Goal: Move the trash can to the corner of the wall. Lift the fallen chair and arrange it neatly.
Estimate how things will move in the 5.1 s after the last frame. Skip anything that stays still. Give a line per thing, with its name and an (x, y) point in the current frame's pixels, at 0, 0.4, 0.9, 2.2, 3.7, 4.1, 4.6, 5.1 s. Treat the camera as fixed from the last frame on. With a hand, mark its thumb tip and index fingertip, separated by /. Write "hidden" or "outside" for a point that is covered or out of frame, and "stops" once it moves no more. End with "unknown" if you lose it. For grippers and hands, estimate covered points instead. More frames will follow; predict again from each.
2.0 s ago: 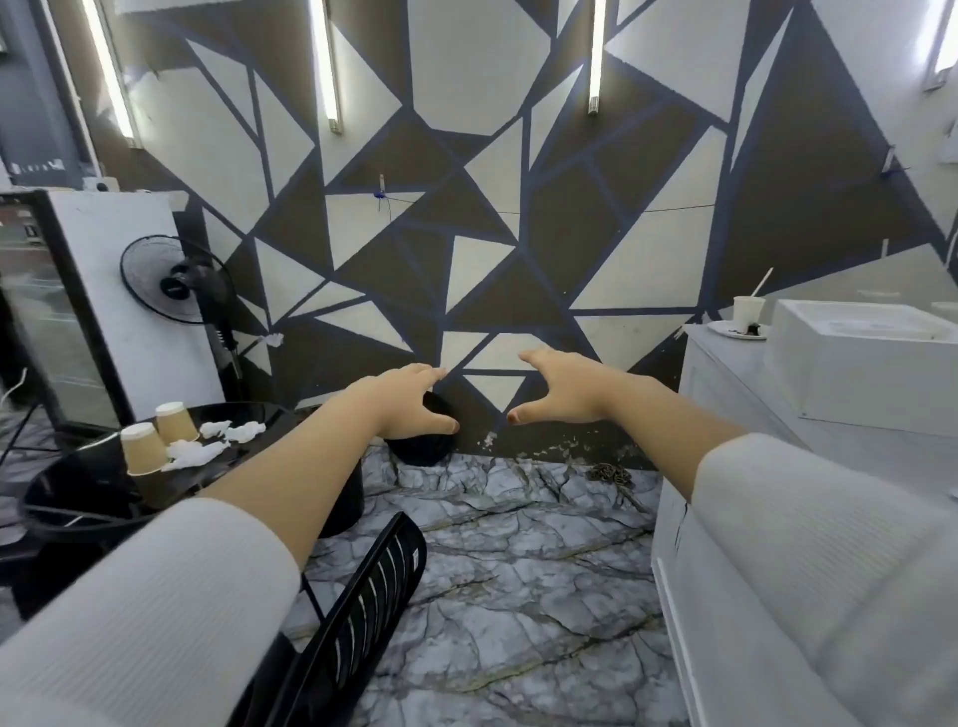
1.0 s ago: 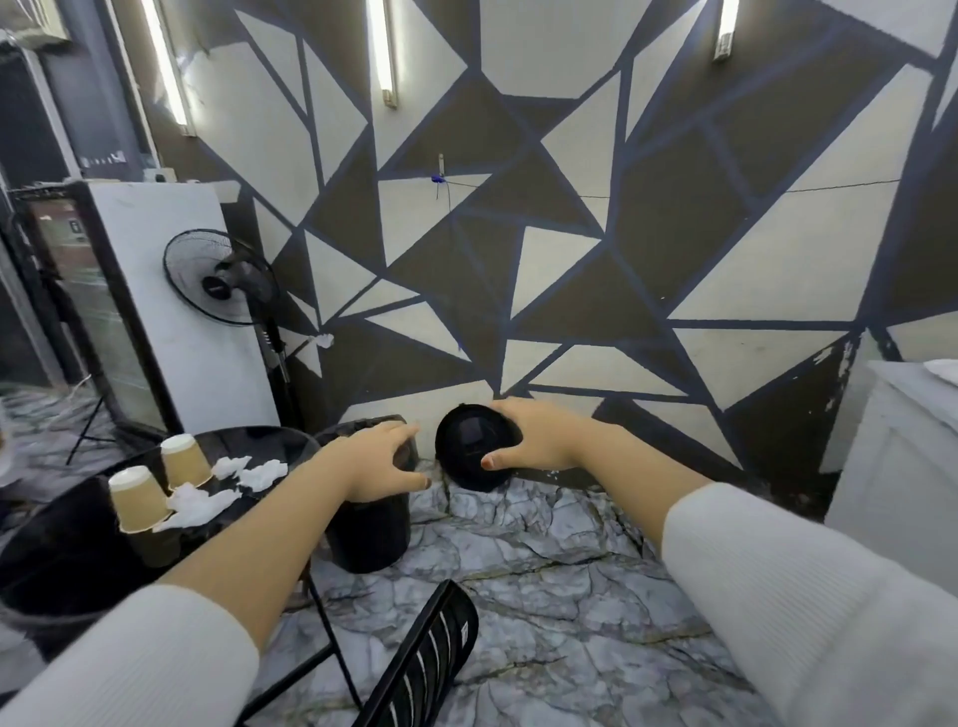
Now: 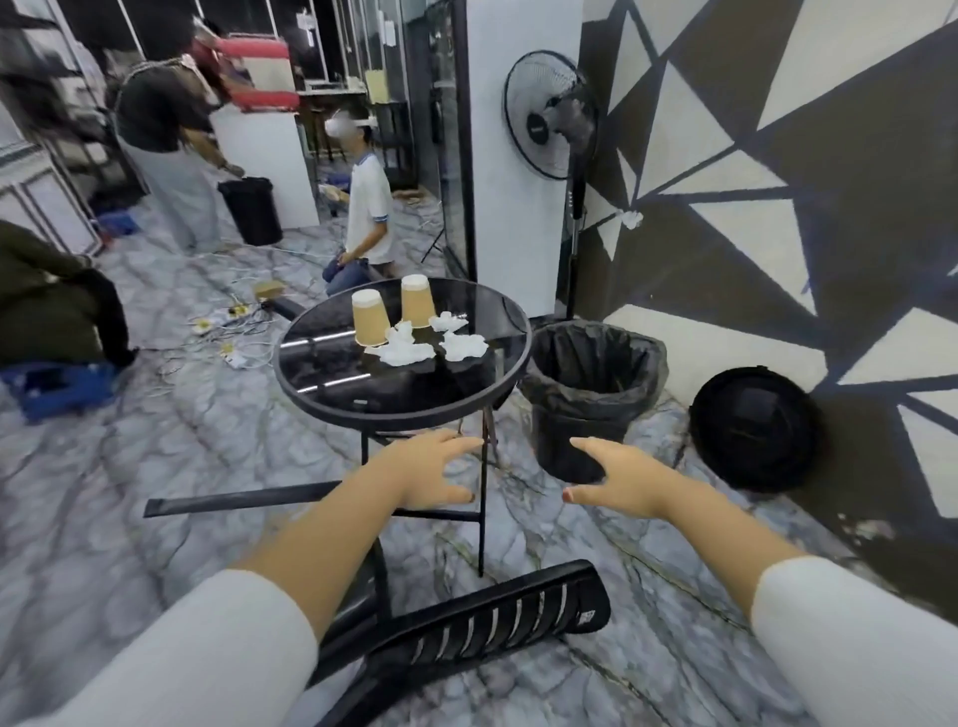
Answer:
black plastic chair: (382, 637) (382, 637) (382, 637) (413, 647) outside outside outside outside
left hand: (476, 490)/(486, 435) (468, 501)/(474, 450) (472, 568)/(466, 527) (449, 612)/(460, 605) outside outside outside outside
right hand: (559, 491)/(568, 433) (542, 494)/(544, 444) (526, 567)/(519, 521) (525, 592)/(507, 598) outside outside outside/(237, 723) outside

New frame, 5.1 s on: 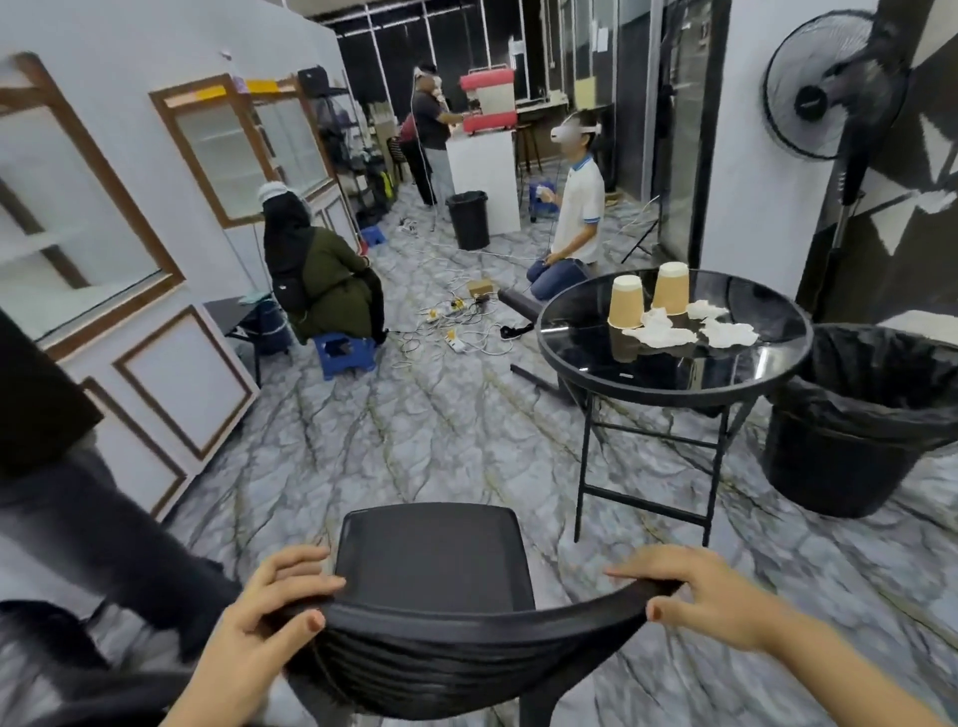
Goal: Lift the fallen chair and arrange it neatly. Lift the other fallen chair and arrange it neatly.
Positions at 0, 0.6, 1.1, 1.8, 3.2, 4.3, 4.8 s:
black plastic chair: (442, 622) (564, 609) (762, 649) (700, 592) (739, 509) (520, 388) hidden
left hand: (328, 624)/(340, 593) (422, 606)/(418, 569) (600, 537)/(620, 536) (579, 519)/(590, 510) (624, 453)/(629, 446) (393, 252)/(387, 238) (419, 216)/(413, 206)
right hand: (627, 603)/(589, 571) (758, 595)/(724, 573) outside/(927, 672) (890, 581)/(836, 559) (887, 472)/(855, 481) (424, 256)/(458, 246) (455, 216)/(473, 218)

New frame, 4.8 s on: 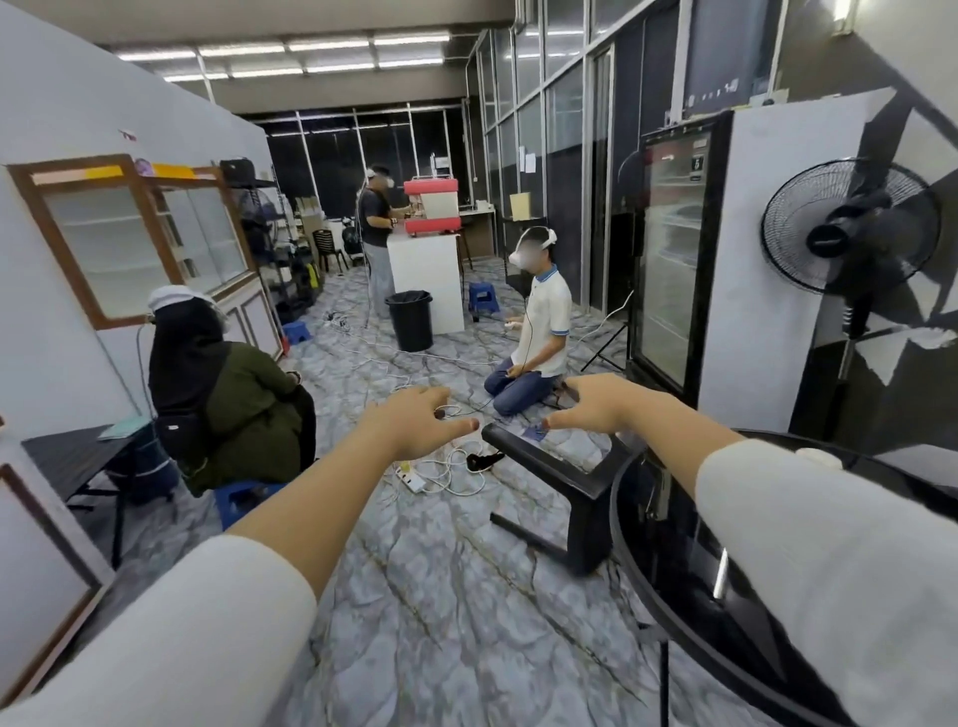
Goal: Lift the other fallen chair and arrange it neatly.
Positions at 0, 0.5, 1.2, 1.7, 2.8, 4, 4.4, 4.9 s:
left hand: (478, 416)/(449, 383) (468, 360)/(457, 343) (480, 327)/(483, 318) (525, 299)/(534, 292) (594, 290)/(613, 286) (662, 315)/(680, 324) (671, 336)/(690, 344) (695, 382)/(715, 402)
right hand: (544, 414)/(562, 407) (513, 362)/(533, 343) (517, 338)/(545, 331) (554, 313)/(581, 308) (613, 315)/(639, 320) (631, 339)/(640, 353) (641, 355)/(649, 372) (674, 397)/(681, 423)

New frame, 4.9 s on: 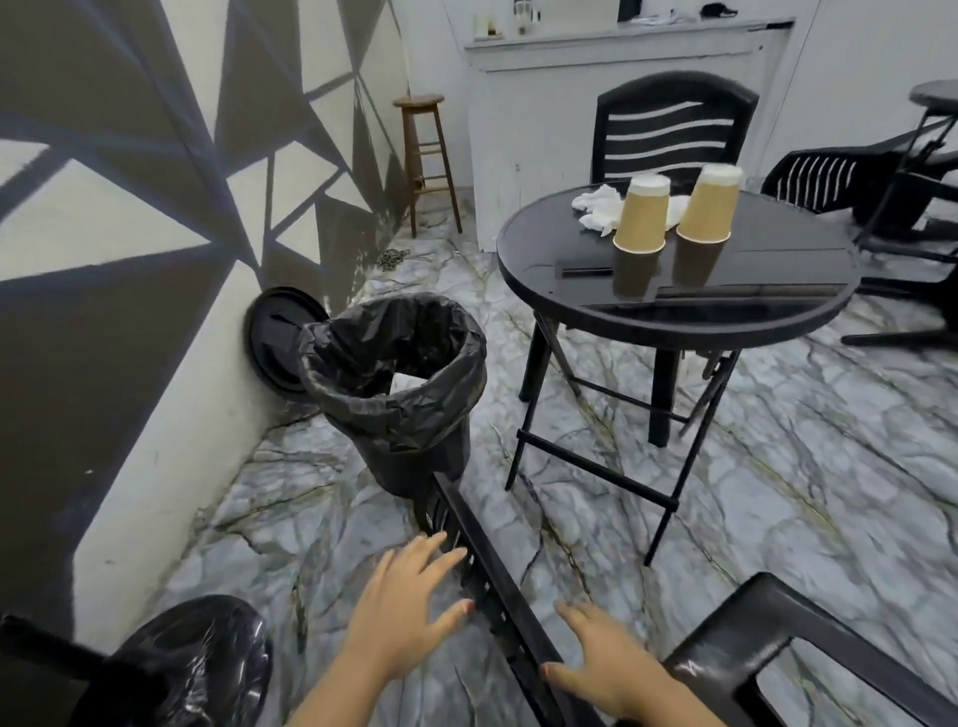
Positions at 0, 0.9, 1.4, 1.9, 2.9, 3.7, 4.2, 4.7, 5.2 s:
black plastic armchair: (614, 675) (539, 627) (569, 607) (751, 616) outside outside outside outside outside
left hand: (471, 599)/(466, 538) (481, 548)/(483, 518) (512, 509)/(511, 465) (790, 439)/(770, 320) unknown
right hand: (522, 659)/(548, 589) (493, 602)/(495, 549) (552, 593)/(550, 545) outside unknown

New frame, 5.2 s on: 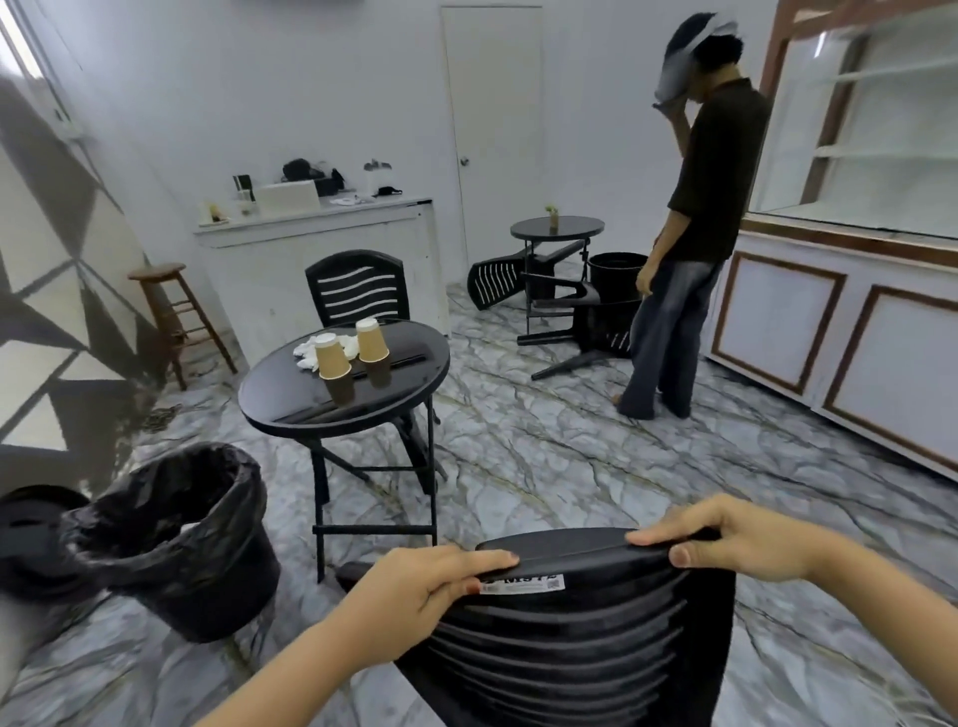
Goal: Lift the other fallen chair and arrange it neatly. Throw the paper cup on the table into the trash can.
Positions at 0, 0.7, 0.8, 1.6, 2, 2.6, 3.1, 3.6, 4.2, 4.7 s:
black plastic armchair: (576, 637) (416, 529) (408, 505) (450, 478) (452, 472) (453, 487) (448, 525) stops
left hand: (485, 578)/(526, 549) (395, 476)/(415, 454) (391, 456)/(412, 436) (419, 452)/(435, 436) (412, 443)/(422, 431) (432, 459)/(430, 453) (321, 441)/(325, 429) (174, 398)/(173, 370) (216, 344)/(214, 317) (272, 326)/(279, 303)
right hand: (668, 555)/(625, 535) (492, 454)/(468, 448) (482, 439)/(461, 432) (500, 444)/(490, 433) (489, 422)/(474, 418) (501, 435)/(482, 442) (367, 415)/(360, 385) (267, 393)/(283, 354) (273, 342)/(303, 315) (319, 333)/(342, 307)

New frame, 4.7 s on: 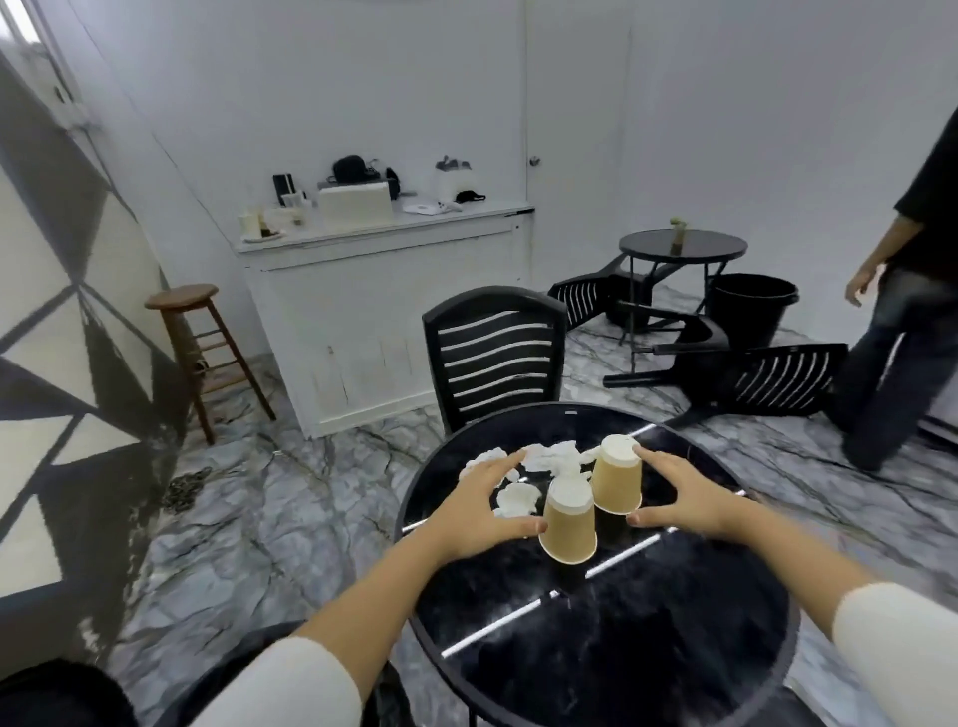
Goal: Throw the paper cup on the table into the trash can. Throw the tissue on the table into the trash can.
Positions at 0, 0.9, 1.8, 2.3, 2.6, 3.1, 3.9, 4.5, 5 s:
brown paper cup: (569, 519) (576, 512) (302, 543) outside outside hidden hidden hidden hidden
brown paper cup: (617, 474) (610, 471) (382, 495) outside outside hidden hidden hidden hidden
crumpled white tissue: (516, 499) (516, 499) (516, 499) (516, 499) (516, 499) (516, 499) (516, 499) (510, 516) (491, 527)
crumpled white tissue: hidden (563, 487) (563, 487) (563, 487) (563, 487) (563, 487) (563, 487) (555, 516) (563, 537)
left hand: (548, 523)/(529, 450) (605, 507)/(606, 462) (306, 536)/(292, 508) outside outside (300, 559)/(272, 525) (517, 482)/(505, 450) (510, 518)/(512, 489) (476, 526)/(484, 501)
right hand: (624, 519)/(631, 443) (596, 472)/(586, 420) (360, 516)/(337, 461) outside outside/(244, 694) (320, 569)/(337, 491) (546, 488)/(554, 440) (534, 506)/(543, 465) (545, 523)/(550, 504)

